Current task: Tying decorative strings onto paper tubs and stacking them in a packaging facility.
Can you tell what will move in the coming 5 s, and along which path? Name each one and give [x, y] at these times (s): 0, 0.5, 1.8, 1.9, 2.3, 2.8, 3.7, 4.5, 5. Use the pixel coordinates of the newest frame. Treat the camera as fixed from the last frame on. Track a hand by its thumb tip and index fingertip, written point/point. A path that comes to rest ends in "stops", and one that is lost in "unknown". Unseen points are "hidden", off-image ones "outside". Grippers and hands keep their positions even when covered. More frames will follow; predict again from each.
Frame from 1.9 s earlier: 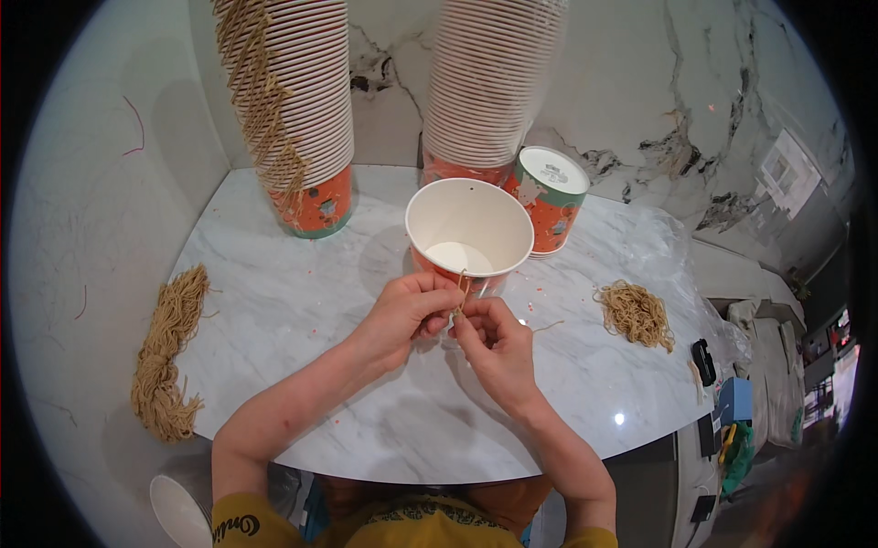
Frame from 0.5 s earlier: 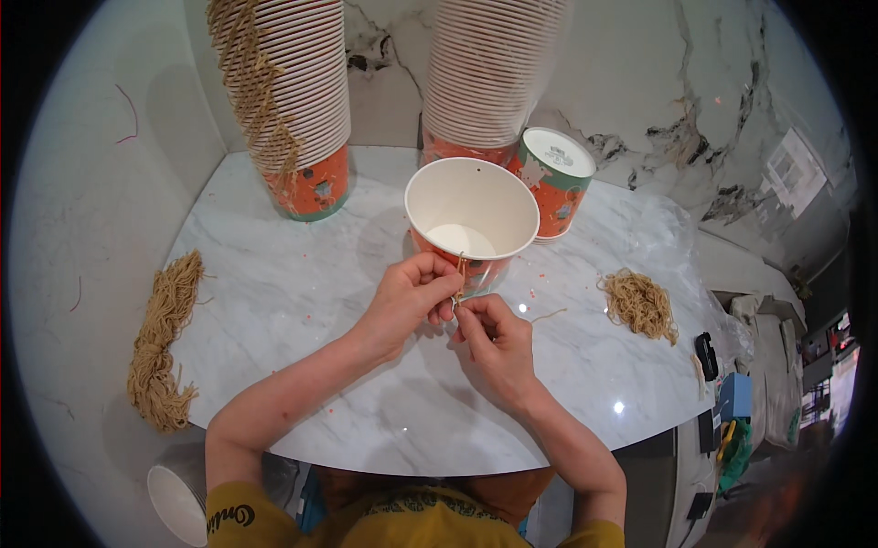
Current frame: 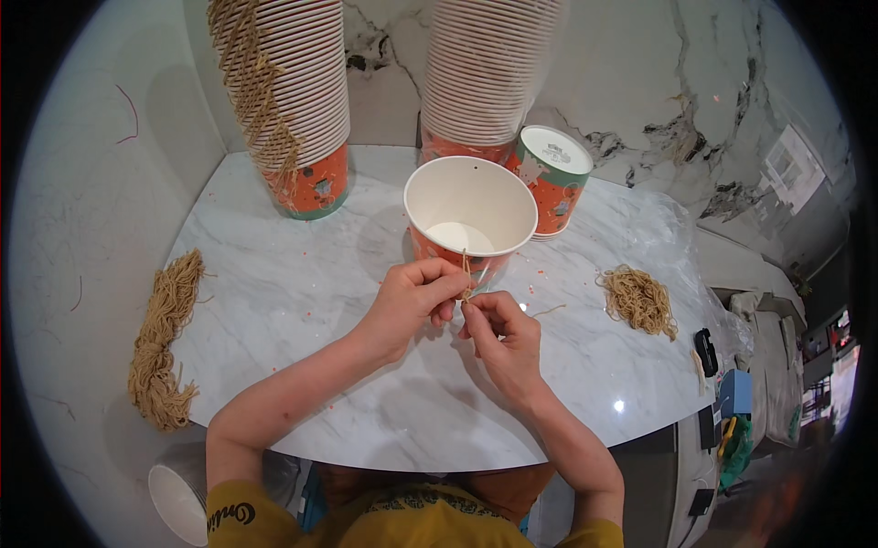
right hand: [466, 310]/[466, 310] [464, 308]/[462, 308] [487, 288]/[467, 301] [488, 290]/[467, 302] [474, 308]/[467, 313] stops

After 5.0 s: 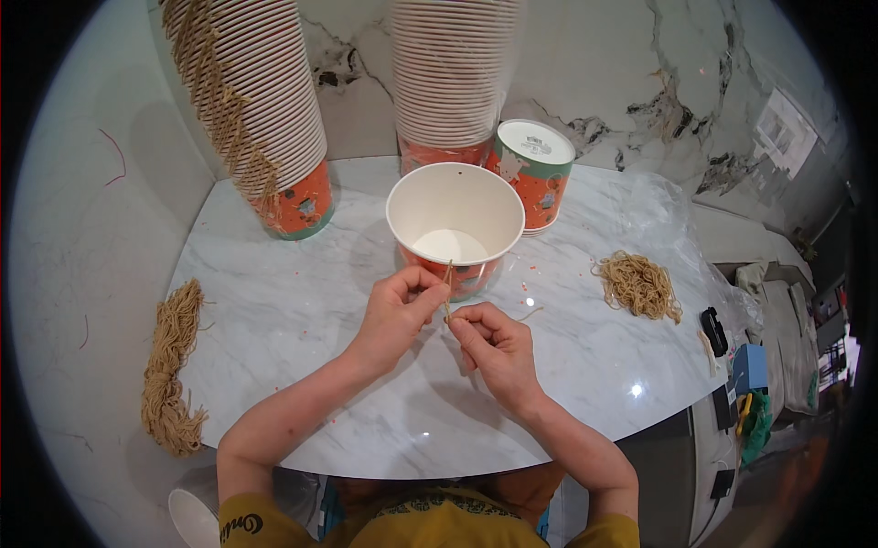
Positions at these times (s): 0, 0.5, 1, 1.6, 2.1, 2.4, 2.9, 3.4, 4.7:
orange paper tub with white interior: [454, 227] [454, 227] [454, 227] [454, 227] [454, 228] [454, 228] [455, 228] [457, 232] [467, 241]
tan twine string: [447, 308] [459, 301] [453, 305] [447, 315] [448, 321] [444, 325] [444, 324] [460, 312] [445, 333]
left hand: [446, 288]/[442, 295] [453, 299]/[451, 306] [447, 292]/[443, 300] [442, 287]/[439, 296] [447, 313]/[441, 317] [447, 300]/[443, 302] [448, 295]/[453, 305] [463, 298]/[471, 305] [457, 315]/[453, 317]
right hand: [455, 323]/[450, 327] [468, 302]/[457, 313] [458, 308]/[449, 318] [438, 349]/[438, 340] [448, 341]/[448, 340] [444, 353]/[446, 349] [445, 354]/[445, 348] [461, 321]/[456, 325] [437, 360]/[440, 357]

